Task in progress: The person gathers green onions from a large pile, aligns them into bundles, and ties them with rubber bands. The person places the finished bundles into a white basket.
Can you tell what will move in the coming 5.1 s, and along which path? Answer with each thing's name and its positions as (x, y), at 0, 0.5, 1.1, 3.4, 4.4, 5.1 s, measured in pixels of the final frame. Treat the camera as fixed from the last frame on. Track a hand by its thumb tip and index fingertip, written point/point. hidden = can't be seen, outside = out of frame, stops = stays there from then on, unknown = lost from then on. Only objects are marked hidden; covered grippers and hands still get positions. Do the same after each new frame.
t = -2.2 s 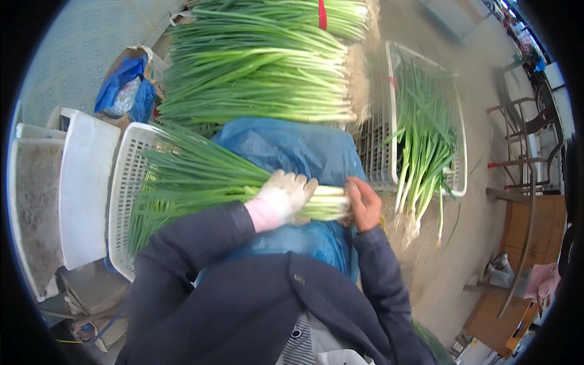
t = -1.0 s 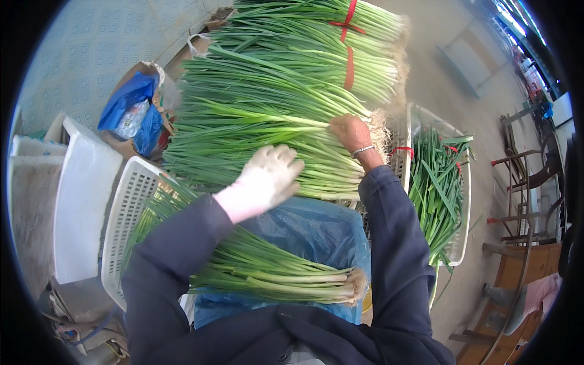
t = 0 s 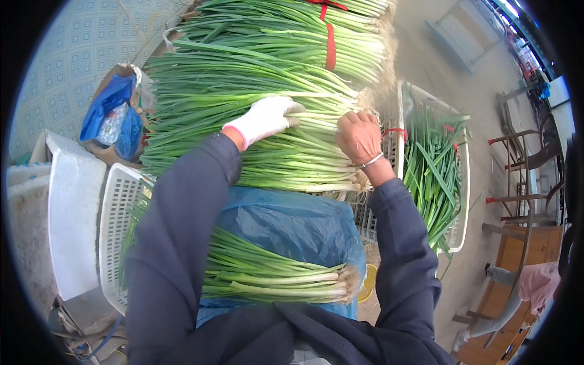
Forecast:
bundle of green onions: (246, 272) (246, 272) (246, 272) (246, 272) (245, 260) (240, 252)
handful of green onions: (260, 119) (260, 119) (270, 120) (247, 298) hidden hidden
left hand: (297, 124)/(300, 111) (300, 130)/(306, 113) (333, 140)/(327, 121) (184, 269)/(94, 222) (323, 282)/(321, 261) (300, 295)/(314, 258)
right hand: (340, 133)/(343, 128) (347, 129)/(346, 119) (373, 109)/(364, 98) (347, 301)/(350, 295) (354, 268)/(362, 250) (339, 267)/(341, 255)

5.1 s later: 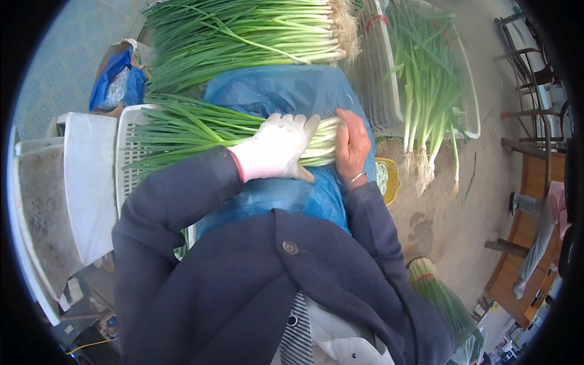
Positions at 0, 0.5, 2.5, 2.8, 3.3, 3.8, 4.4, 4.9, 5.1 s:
bundle of green onions: (242, 137) (243, 144) (239, 140) (239, 148) (242, 147) (255, 143) (259, 123) (266, 141) (255, 147)
rubber band: hidden hidden hidden hidden hidden (389, 166) (348, 114) (339, 120) (336, 122)
left hand: (307, 165)/(313, 118) (299, 165)/(311, 124) (285, 146)/(294, 116) (292, 151)/(302, 126) (293, 150)/(303, 126) (300, 140)/(309, 114) (297, 130)/(312, 104) (316, 151)/(332, 118) (323, 171)/(342, 142)
right hand: (341, 125)/(339, 111) (363, 136)/(346, 114) (374, 185)/(371, 189) (355, 183)/(359, 180) (370, 188)/(370, 188) (386, 164)/(384, 151) (339, 111)/(350, 71) (328, 120)/(345, 63) (338, 106)/(337, 78)

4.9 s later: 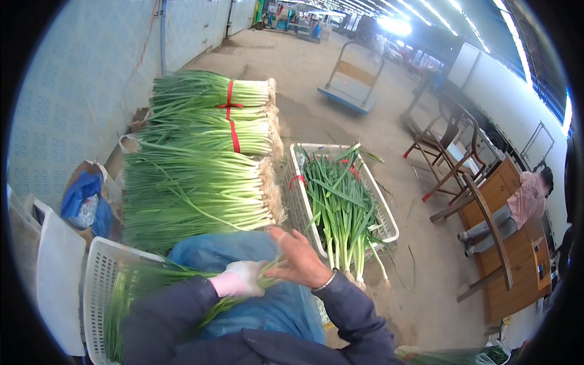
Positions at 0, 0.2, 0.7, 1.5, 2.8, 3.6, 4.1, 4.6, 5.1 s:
bundle of green onions: (224, 290) (215, 294) (222, 262) (227, 264) (227, 282) (218, 273) stops
rubber band: (275, 269) (274, 271) (233, 258) (264, 222) (279, 263) (273, 278) hidden hidden hidden
left hand: (263, 293)/(271, 269) (271, 305)/(281, 284) (251, 233)/(247, 207) (261, 246)/(272, 224) (260, 290)/(263, 253) (263, 293)/(267, 266) (285, 275)/(281, 272) (285, 276)/(285, 270) (278, 283)/(277, 270)
right hand: (267, 271)/(272, 231) (273, 260)/(269, 239) (231, 289)/(223, 282) (272, 229)/(272, 203) (306, 239)/(309, 228) (315, 276)/(317, 266) (302, 283)/(303, 275) (304, 274)/(304, 272) (306, 281)/(308, 276)

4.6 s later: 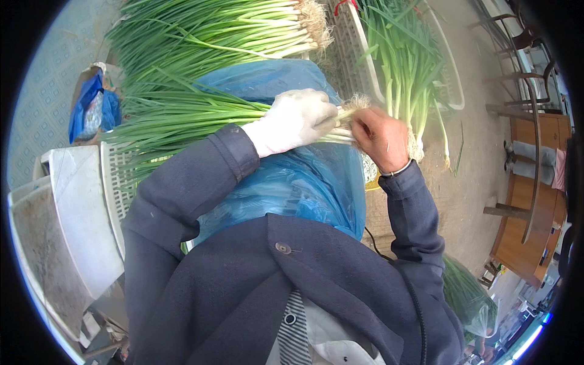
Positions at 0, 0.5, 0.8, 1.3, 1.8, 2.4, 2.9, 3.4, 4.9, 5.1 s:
bundle of green onions: (237, 119) (238, 121) (236, 123) (244, 121) (247, 122) (240, 126) (224, 130) (230, 132) (256, 76) (248, 68)
left hand: (330, 123)/(331, 115) (320, 133)/(319, 114) (322, 138)/(327, 112) (346, 128)/(358, 107) (351, 134)/(367, 120) (283, 157)/(293, 104) (274, 152)/(284, 111) (242, 153)/(253, 106) (264, 106)/(260, 53) (247, 128)/(241, 65)
right hand: (357, 124)/(357, 120) (359, 134)/(362, 128) (357, 137)/(362, 134) (363, 132)/(366, 134) (368, 133)/(370, 134) (359, 136)/(359, 116) (336, 128)/(338, 105) (405, 126)/(398, 112) (273, 21)/(280, 13) (256, 16)/(261, 10)

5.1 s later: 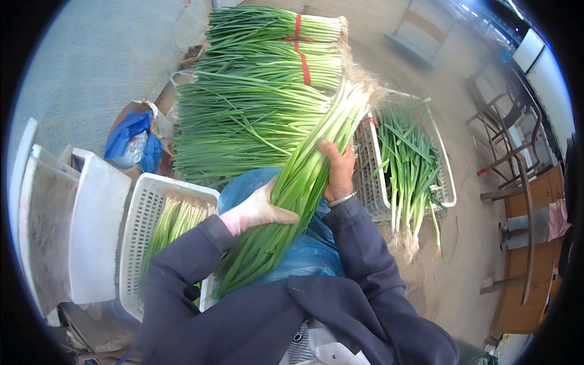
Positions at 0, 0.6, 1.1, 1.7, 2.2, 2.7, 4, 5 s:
bundle of green onions: (306, 173) (301, 157) (300, 145) (293, 121) (300, 138) (291, 141) (279, 139) (289, 147)
left hand: (299, 215)/(298, 168) (296, 151)/(294, 136) (303, 163)/(306, 134) (290, 77)/(294, 72) (298, 140)/(299, 150) (285, 198)/(300, 205) (274, 206)/(278, 206) (293, 214)/(290, 215)
right hand: (320, 138)/(319, 131) (318, 104)/(322, 96) (316, 98)/(316, 83) (284, 151)/(283, 137) (296, 141)/(296, 140) (291, 143)/(289, 143) (336, 297)/(340, 300) (365, 217)/(362, 207)

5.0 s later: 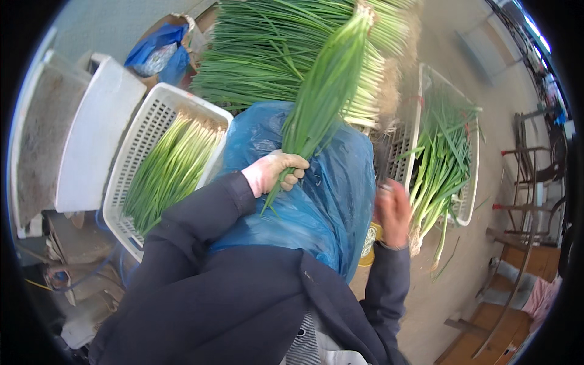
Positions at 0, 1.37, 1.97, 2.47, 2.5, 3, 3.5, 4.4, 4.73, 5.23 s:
bundle of green onions: (327, 91) (325, 85) (325, 83) (330, 89) (330, 89) (367, 84) (353, 103) (333, 105) (330, 101) (323, 103)
small curved knife: hidden (311, 174) (286, 168) (288, 175) (290, 175) (420, 297) (358, 273) hidden hidden hidden
green onion leaf tips: hidden hidden hidden (260, 157) (263, 157) (398, 190) hidden hidden hidden hidden
left hand: (307, 164)/(303, 164) (295, 180)/(294, 182) (282, 175)/(279, 179) (276, 162)/(266, 169) (281, 166)/(271, 171) (429, 195)/(421, 192) (383, 43)/(371, 38) (324, 73)/(329, 90) (328, 90)/(322, 95) (304, 103)/(307, 115)
right hand: (384, 197)/(384, 185) (324, 182)/(324, 177) (302, 185)/(304, 180) (301, 194)/(304, 186) (302, 194)/(305, 186) (403, 286)/(402, 288) (345, 274)/(345, 274) (383, 200)/(385, 194) (316, 130)/(316, 140) (340, 147)/(332, 142)

